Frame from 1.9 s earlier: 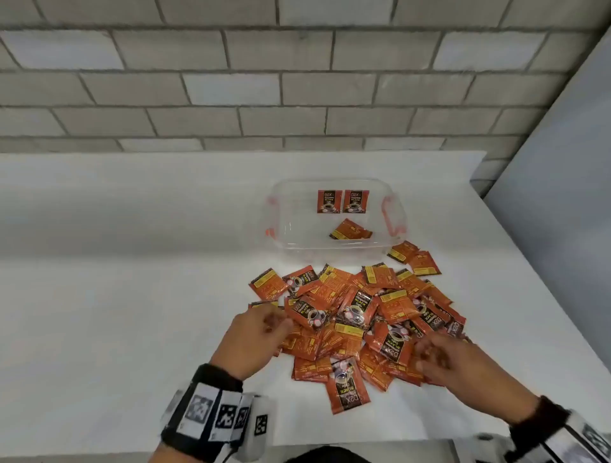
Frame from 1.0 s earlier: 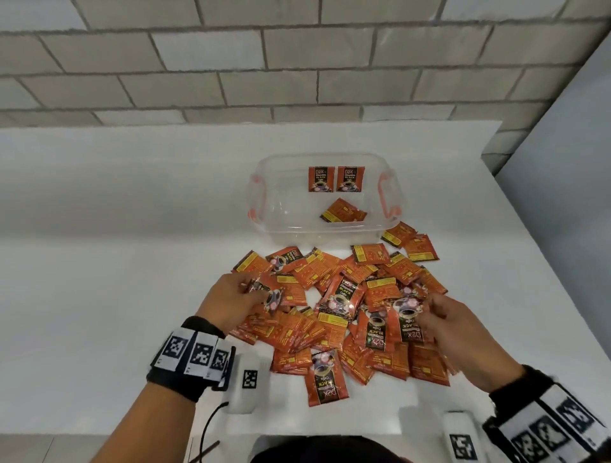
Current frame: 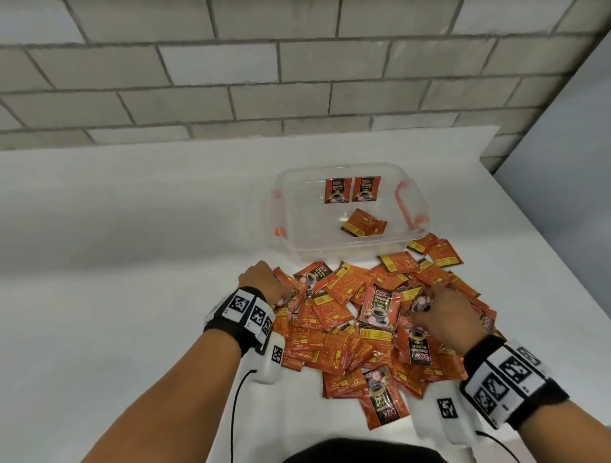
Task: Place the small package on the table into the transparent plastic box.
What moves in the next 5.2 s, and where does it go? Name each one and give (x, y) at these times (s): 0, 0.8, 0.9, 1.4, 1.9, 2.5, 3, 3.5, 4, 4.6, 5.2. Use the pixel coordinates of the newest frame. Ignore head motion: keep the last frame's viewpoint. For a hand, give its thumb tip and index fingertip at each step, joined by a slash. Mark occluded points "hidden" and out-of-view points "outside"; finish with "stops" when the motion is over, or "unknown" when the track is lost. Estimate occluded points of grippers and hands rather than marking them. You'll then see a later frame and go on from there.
bunch of orange coffee sachets: (288, 291) (323, 291) (325, 289) (322, 288) (306, 288) (323, 273) (321, 216) (319, 229) stops
bunch of orange coffee sachets: (420, 303) (353, 280) (349, 279) (353, 272) (385, 263) (390, 260) (359, 208) (354, 224) stops
bunch of orange coffee sachets: hidden hidden hidden hidden hidden hidden hidden hidden (257, 337) (293, 312) (332, 304)
bunch of orange coffee sachets: hidden hidden hidden hidden hidden hidden hidden hidden (374, 301) (363, 277) (347, 276)
left hand: (285, 292)/(273, 286) (328, 313)/(318, 298) (329, 311)/(320, 300) (328, 313)/(317, 283) (317, 296)/(306, 275) (325, 279)/(322, 266) (319, 220)/(314, 218) (297, 238)/(295, 237) (255, 348)/(255, 317) (303, 320)/(295, 297) (333, 318)/(309, 288)
right hand: (409, 318)/(425, 298) (347, 294)/(362, 276) (344, 293)/(358, 280) (346, 285)/(360, 270) (375, 271)/(390, 247) (398, 267)/(399, 244) (368, 211)/(370, 203) (367, 236)/(364, 231) (367, 317)/(366, 283) (353, 286)/(362, 269) (346, 293)/(356, 258)

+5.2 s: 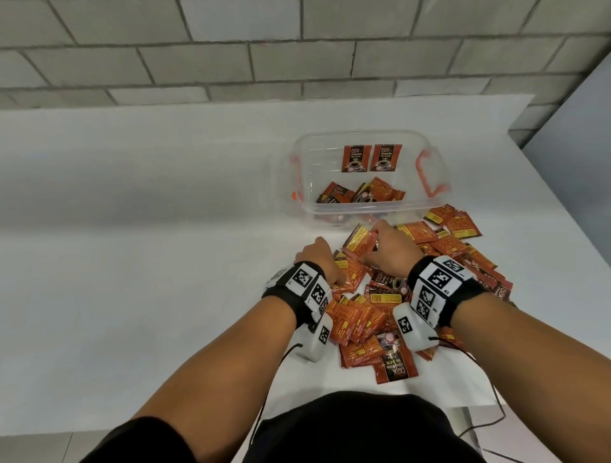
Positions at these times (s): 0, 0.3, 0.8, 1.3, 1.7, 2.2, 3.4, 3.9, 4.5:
bunch of orange coffee sachets: (346, 270) (338, 257) (318, 236) (313, 232) (309, 211) (334, 169) (332, 188) stops
bunch of orange coffee sachets: (362, 242) (376, 231) (363, 245) (359, 247) (378, 230) (393, 167) (374, 188) stops
bunch of orange coffee sachets: hidden hidden (302, 282) (302, 282) (302, 282) (302, 282) (303, 284) (307, 282) (282, 295)
bunch of orange coffee sachets: hidden hidden hidden hidden hidden hidden (386, 252) (384, 252) (362, 282)
left hand: (346, 282)/(324, 253) (343, 265)/(324, 249) (324, 242)/(322, 231) (317, 234)/(319, 228) (309, 212)/(310, 204) (343, 165)/(336, 170) (314, 293)/(293, 263) (316, 298)/(297, 263) (280, 287)/(281, 276)
right hand: (360, 258)/(372, 225) (373, 243)/(388, 219) (360, 260)/(369, 214) (357, 256)/(359, 230) (373, 212)/(372, 205) (386, 159)/(381, 155) (380, 256)/(395, 240) (372, 262)/(400, 230) (352, 296)/(356, 273)

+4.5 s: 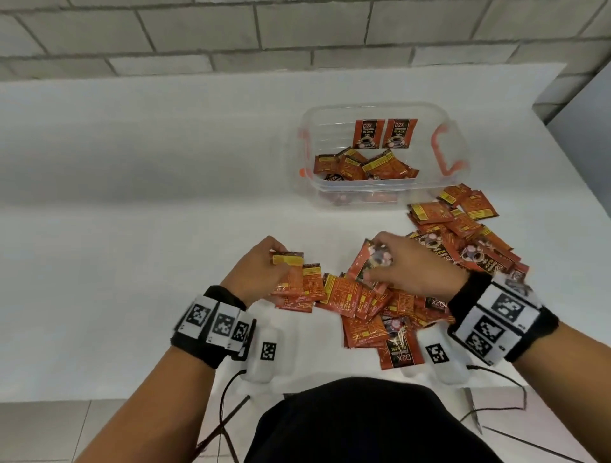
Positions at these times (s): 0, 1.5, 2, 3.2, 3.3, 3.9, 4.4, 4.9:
bunch of orange coffee sachets: (289, 274) (302, 289) (303, 281) (363, 160) (362, 158) (352, 168) stops
bunch of orange coffee sachets: (371, 263) (357, 268) (339, 274) (389, 164) stops
bunch of orange coffee sachets: hidden hidden hidden (349, 273) (349, 273) (356, 272) (338, 247) (343, 259)
bunch of orange coffee sachets: hidden hidden hidden hidden hidden (390, 289) (412, 254) (391, 264)
left hand: (288, 266)/(288, 255) (310, 311)/(296, 256) (311, 296)/(295, 260) (376, 171)/(347, 141) (372, 160)/(351, 136) (358, 287)/(353, 251) (338, 253)/(330, 234) (342, 276)/(332, 244)
right hand: (361, 276)/(366, 253) (355, 291)/(361, 252) (346, 291)/(340, 251) (398, 157)/(399, 152) (409, 149)/(409, 136) (383, 304)/(386, 264) (409, 257)/(411, 237) (390, 271)/(394, 249)

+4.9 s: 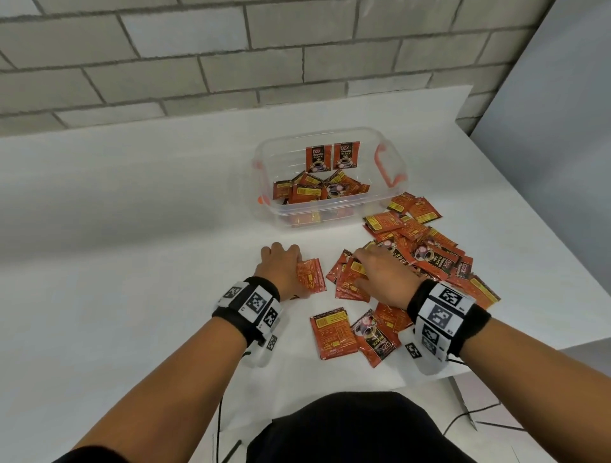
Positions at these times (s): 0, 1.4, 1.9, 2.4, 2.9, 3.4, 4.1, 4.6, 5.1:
bunch of orange coffee sachets: (310, 276) (334, 248) (295, 169) (311, 183) (286, 191) stops
bunch of orange coffee sachets: (354, 274) (408, 274) (342, 165) (333, 174) (330, 179) stops
bunch of orange coffee sachets: hidden hidden (355, 259) (355, 259) (357, 262) (351, 262) (372, 274) (370, 269) (355, 251)
bunch of orange coffee sachets: hidden hidden hidden hidden hidden (370, 244) (456, 247) (426, 255) (414, 212)
left hand: (310, 292)/(298, 263) (334, 250)/(330, 238) (298, 162)/(294, 170) (311, 161)/(286, 155) (358, 246)/(348, 239) (358, 263)/(339, 245) (380, 290)/(378, 265) (380, 288)/(367, 244) (362, 267)/(346, 232)
right hand: (354, 281)/(355, 260) (405, 280)/(397, 256) (345, 155)/(336, 160) (337, 160)/(340, 167) (403, 221)/(406, 226) (367, 244)/(390, 239) (453, 249)/(456, 242) (424, 271)/(440, 245) (410, 226)/(423, 209)

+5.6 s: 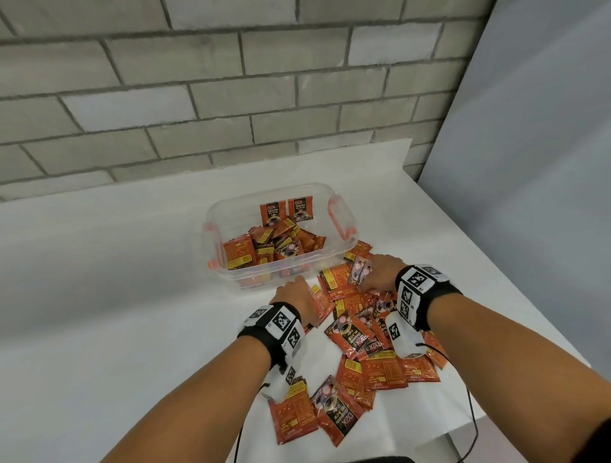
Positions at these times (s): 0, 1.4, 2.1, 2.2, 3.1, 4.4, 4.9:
bunch of orange coffee sachets: (318, 301) (260, 242) (246, 254) stops
bunch of orange coffee sachets: (359, 271) (290, 237) (285, 245) stops
bunch of orange coffee sachets: hidden hidden (341, 280) (339, 281) (308, 302) (346, 323) (349, 308)
bunch of orange coffee sachets: hidden hidden (358, 254) (355, 255) (385, 270) (400, 309) (393, 304)
left hand: (319, 323)/(300, 285) (256, 233)/(235, 225) (331, 293)/(332, 274) (333, 296)/(332, 281) (313, 317)/(304, 285) (345, 344)/(344, 300) (342, 332)/(339, 294)
right hand: (356, 289)/(371, 270) (289, 221)/(302, 217) (356, 255)/(354, 239) (352, 256)/(345, 245) (383, 267)/(391, 263) (397, 318)/(394, 303) (393, 308)/(394, 289)

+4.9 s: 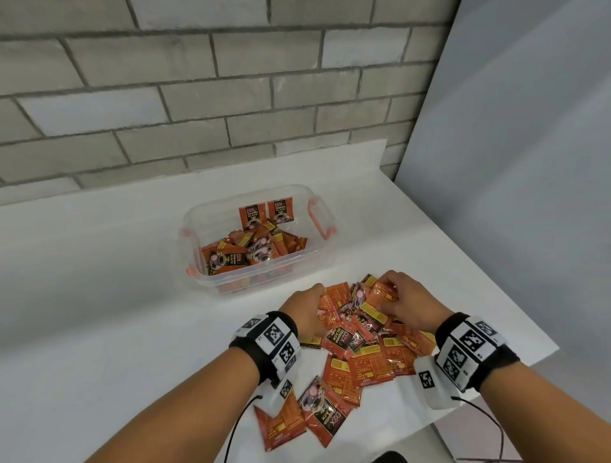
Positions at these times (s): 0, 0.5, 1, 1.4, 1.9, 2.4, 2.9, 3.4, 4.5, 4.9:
bunch of orange coffee sachets: (333, 307) (228, 228) (233, 240) (229, 248) (224, 258) stops
bunch of orange coffee sachets: (375, 301) (318, 215) (257, 232) (265, 247) stops
bunch of orange coffee sachets: hidden (336, 319) (336, 319) (336, 319) (346, 318) (326, 311) (339, 303) (342, 297) (333, 304) (320, 285)
bunch of orange coffee sachets: hidden hidden hidden (409, 335) (407, 326) (426, 336) (402, 316) (410, 314) (403, 343) (404, 300)
left hand: (327, 332)/(323, 294) (228, 217)/(227, 214) (231, 229)/(206, 207) (256, 238)/(254, 224) (350, 327)/(333, 300) (324, 310)/(318, 302) (351, 319)/(335, 286) (347, 309)/(335, 282) (333, 331)/(320, 303) (304, 288)/(302, 278)
right hand: (376, 305)/(376, 286) (325, 213)/(325, 207) (255, 223)/(270, 219) (296, 231)/(291, 218) (402, 327)/(408, 311) (415, 341)/(430, 324) (398, 317)/(397, 294) (407, 314)/(411, 299) (401, 346)/(402, 331) (408, 297)/(406, 293)

